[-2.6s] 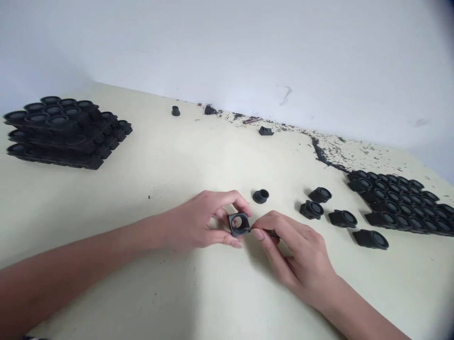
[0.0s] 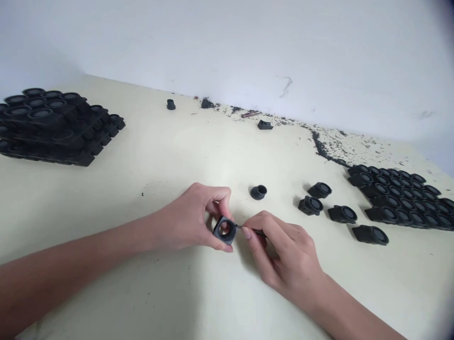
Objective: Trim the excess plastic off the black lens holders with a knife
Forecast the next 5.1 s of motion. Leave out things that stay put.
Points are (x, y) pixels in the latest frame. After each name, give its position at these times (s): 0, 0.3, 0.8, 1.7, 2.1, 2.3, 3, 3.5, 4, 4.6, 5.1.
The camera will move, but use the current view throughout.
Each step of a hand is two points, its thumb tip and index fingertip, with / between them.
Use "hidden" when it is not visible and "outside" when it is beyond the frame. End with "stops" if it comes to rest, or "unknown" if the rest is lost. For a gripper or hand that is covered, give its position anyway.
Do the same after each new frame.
black square lens holder: (226, 230) (224, 233) (225, 233) (226, 232) (227, 230) (226, 231) (225, 230) (226, 230) (230, 223) (234, 215) (233, 221)
thin craft knife: (259, 232) (260, 231) (260, 236) (261, 229) (257, 238) (261, 234) (256, 232) (257, 231) (272, 224) (280, 225) (267, 226)
left hand: (237, 255)/(221, 221) (236, 257)/(215, 222) (234, 254)/(215, 222) (236, 253)/(216, 220) (233, 249)/(219, 221) (233, 248)/(217, 221) (232, 245)/(216, 220) (234, 247)/(218, 221) (245, 253)/(229, 218) (242, 233)/(252, 207) (240, 239)/(241, 218)
right hand: (251, 234)/(248, 237) (250, 233)/(249, 236) (252, 234)/(250, 239) (252, 231)/(250, 234) (248, 234)/(247, 238) (249, 234)/(249, 238) (247, 236)/(247, 241) (248, 234)/(250, 239) (259, 221)/(261, 227) (264, 220)/(266, 226) (254, 226)/(254, 230)

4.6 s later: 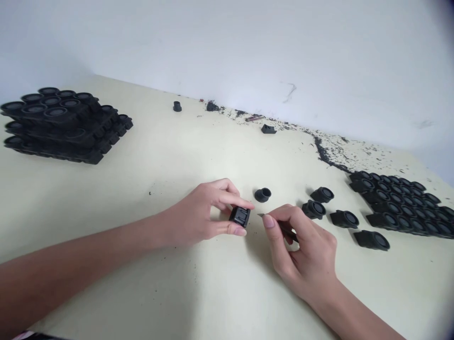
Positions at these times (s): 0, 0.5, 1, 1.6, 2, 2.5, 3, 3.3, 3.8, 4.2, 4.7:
black square lens holder: (240, 216) (239, 222) (239, 224) (238, 226) (238, 229) (240, 220) (238, 222) (240, 223) (240, 224) (238, 227) (238, 223)
thin craft knife: (285, 228) (272, 228) (266, 235) (266, 240) (276, 226) (289, 224) (281, 227) (271, 234) (274, 230) (274, 231) (265, 237)
left hand: (248, 234)/(257, 209) (246, 240)/(246, 220) (245, 243)/(245, 224) (242, 243)/(243, 219) (238, 241)/(242, 222) (230, 222)/(246, 220) (239, 236)/(245, 210) (242, 236)/(243, 220) (241, 235)/(249, 222) (242, 242)/(247, 225) (241, 240)/(246, 222)
right hand: (268, 222)/(271, 227) (259, 227)/(259, 232) (257, 232)/(257, 236) (258, 238)/(258, 243) (264, 226)/(265, 231) (274, 216)/(276, 222) (266, 226)/(268, 230) (258, 235)/(259, 239) (260, 230)/(261, 234) (261, 233)/(262, 237) (258, 236)/(257, 239)

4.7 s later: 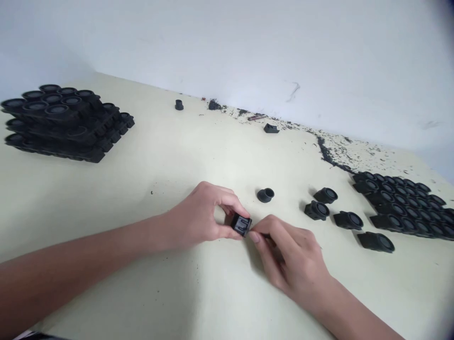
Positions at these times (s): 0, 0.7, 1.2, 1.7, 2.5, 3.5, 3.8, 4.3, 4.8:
black square lens holder: (241, 224) (259, 236) (248, 240) (247, 223) (244, 223) (246, 230) stops
thin craft knife: (268, 238) (288, 226) (285, 236) (293, 233) (282, 227) (270, 244) (277, 239) (276, 234) (275, 236)
left hand: (244, 240)/(249, 223) (245, 238)/(254, 213) (252, 274)/(249, 227) (248, 235)/(255, 221) (242, 234)/(248, 221) (244, 243)/(246, 228) (250, 244)/(246, 229) (249, 247)/(245, 231) (248, 244)/(248, 228)
right hand: (261, 236)/(260, 240) (273, 219)/(274, 224) (266, 227)/(265, 229) (273, 226)/(272, 225) (268, 223)/(268, 225) (260, 243)/(257, 246) (267, 241)/(266, 244) (266, 237)/(266, 242) (265, 236)/(264, 240)

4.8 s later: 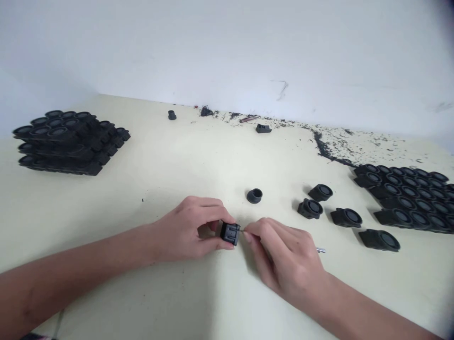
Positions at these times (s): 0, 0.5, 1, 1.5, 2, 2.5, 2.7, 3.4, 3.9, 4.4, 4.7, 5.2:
black square lens holder: (230, 232) (232, 227) (231, 229) (231, 236) (231, 239) (231, 240) (230, 240) (231, 238) (224, 215) (228, 221) (227, 227) (231, 238)
thin craft knife: (260, 237) (269, 226) (260, 240) (258, 237) (265, 235) (255, 248) (264, 237) (263, 231) (263, 229) (263, 229) (263, 228) (263, 232)
left hand: (232, 246)/(233, 230) (229, 241)/(237, 222) (234, 242)/(238, 224) (234, 249)/(239, 229) (234, 253)/(239, 232) (235, 252)/(238, 233) (235, 253)/(240, 233) (228, 240)/(239, 231) (221, 219)/(231, 209) (216, 228)/(238, 216) (220, 238)/(237, 222) (233, 255)/(239, 223)
right hand: (251, 238)/(248, 242) (258, 226)/(258, 228) (252, 239)/(249, 244) (251, 238)/(249, 242) (254, 237)/(252, 241) (252, 245)/(248, 251) (255, 239)/(253, 244) (257, 230)/(256, 235) (257, 228)/(255, 232) (257, 228)/(255, 230) (255, 227)/(253, 231) (254, 233)/(252, 237)

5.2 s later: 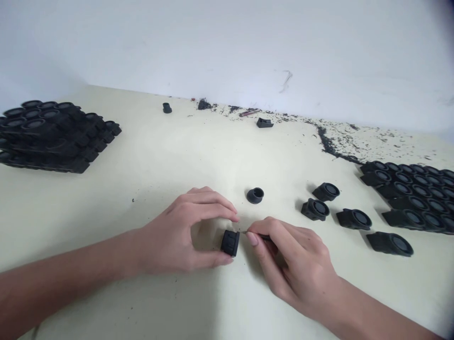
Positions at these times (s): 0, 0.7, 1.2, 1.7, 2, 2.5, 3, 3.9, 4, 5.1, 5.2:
black square lens holder: (230, 243) (229, 239) (229, 242) (228, 241) (229, 242) (227, 232) (228, 221) (228, 241) stops
thin craft knife: (265, 237) (255, 250) (256, 252) (255, 254) (253, 256) (265, 236) (264, 239) (254, 244) (260, 234) (260, 237) (253, 253)
left hand: (232, 262)/(239, 226) (229, 253)/(241, 231) (231, 254)/(238, 233) (231, 254)/(239, 234) (231, 254)/(239, 233) (223, 237)/(239, 227) (219, 227)/(241, 205) (232, 255)/(233, 235) stops
right hand: (255, 238)/(253, 242) (249, 251)/(246, 256) (251, 246)/(249, 254) (252, 245)/(249, 253) (252, 246)/(249, 254) (257, 233)/(254, 237) (257, 238)/(250, 237) (251, 244)/(247, 247) (252, 241)/(249, 245) (253, 243)/(250, 247) (253, 248)/(249, 254)

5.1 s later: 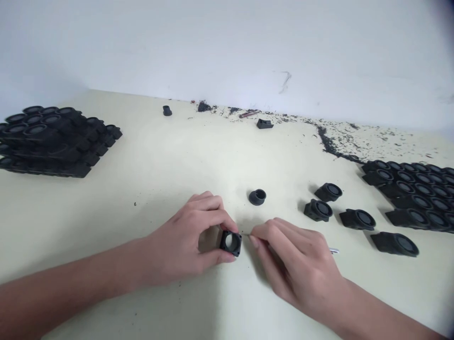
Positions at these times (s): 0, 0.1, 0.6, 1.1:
thin craft knife: (263, 240) (257, 256) (257, 256) (261, 255)

